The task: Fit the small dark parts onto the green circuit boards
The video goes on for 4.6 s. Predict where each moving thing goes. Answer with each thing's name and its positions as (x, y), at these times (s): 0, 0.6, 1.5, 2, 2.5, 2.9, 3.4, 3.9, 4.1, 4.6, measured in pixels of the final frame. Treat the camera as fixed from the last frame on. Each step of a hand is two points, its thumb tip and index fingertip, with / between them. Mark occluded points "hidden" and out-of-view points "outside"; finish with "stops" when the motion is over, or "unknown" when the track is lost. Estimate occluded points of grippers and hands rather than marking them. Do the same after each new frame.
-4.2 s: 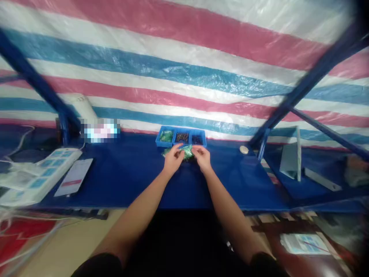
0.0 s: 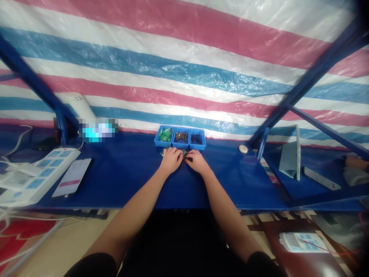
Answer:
right hand: (186, 160)/(184, 159) (186, 159)/(184, 159) (183, 159)/(183, 159) (189, 153)/(188, 154) (191, 153)/(189, 154) (188, 153)/(186, 150) stops

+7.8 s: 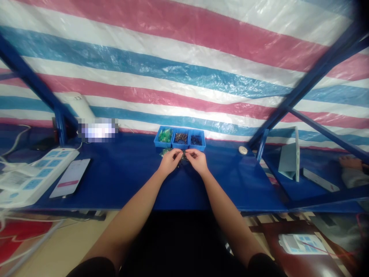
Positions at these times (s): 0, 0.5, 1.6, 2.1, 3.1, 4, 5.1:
small dark part: (184, 152) (184, 152) (184, 151) (184, 151) (197, 150) hidden hidden
left hand: (182, 154)/(182, 154) (183, 155)/(183, 154) (181, 154)/(184, 151) (182, 153)/(184, 151) (180, 153)/(183, 153) (181, 153)/(183, 155) (187, 160)/(187, 157)
right hand: (187, 153)/(186, 151) (186, 155)/(185, 153) (188, 153)/(186, 152) (188, 153)/(186, 152) (198, 151)/(196, 149) (191, 156)/(188, 153) (190, 152)/(188, 148)

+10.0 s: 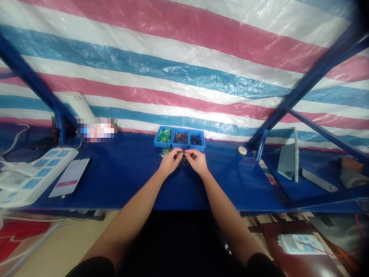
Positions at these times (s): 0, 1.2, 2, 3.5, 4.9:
small dark part: (183, 152) (185, 152) (185, 151) (209, 145) hidden
right hand: (187, 154)/(185, 152) (187, 154)/(185, 153) (188, 153)/(187, 152) (210, 147)/(208, 146) (188, 152)/(188, 151)

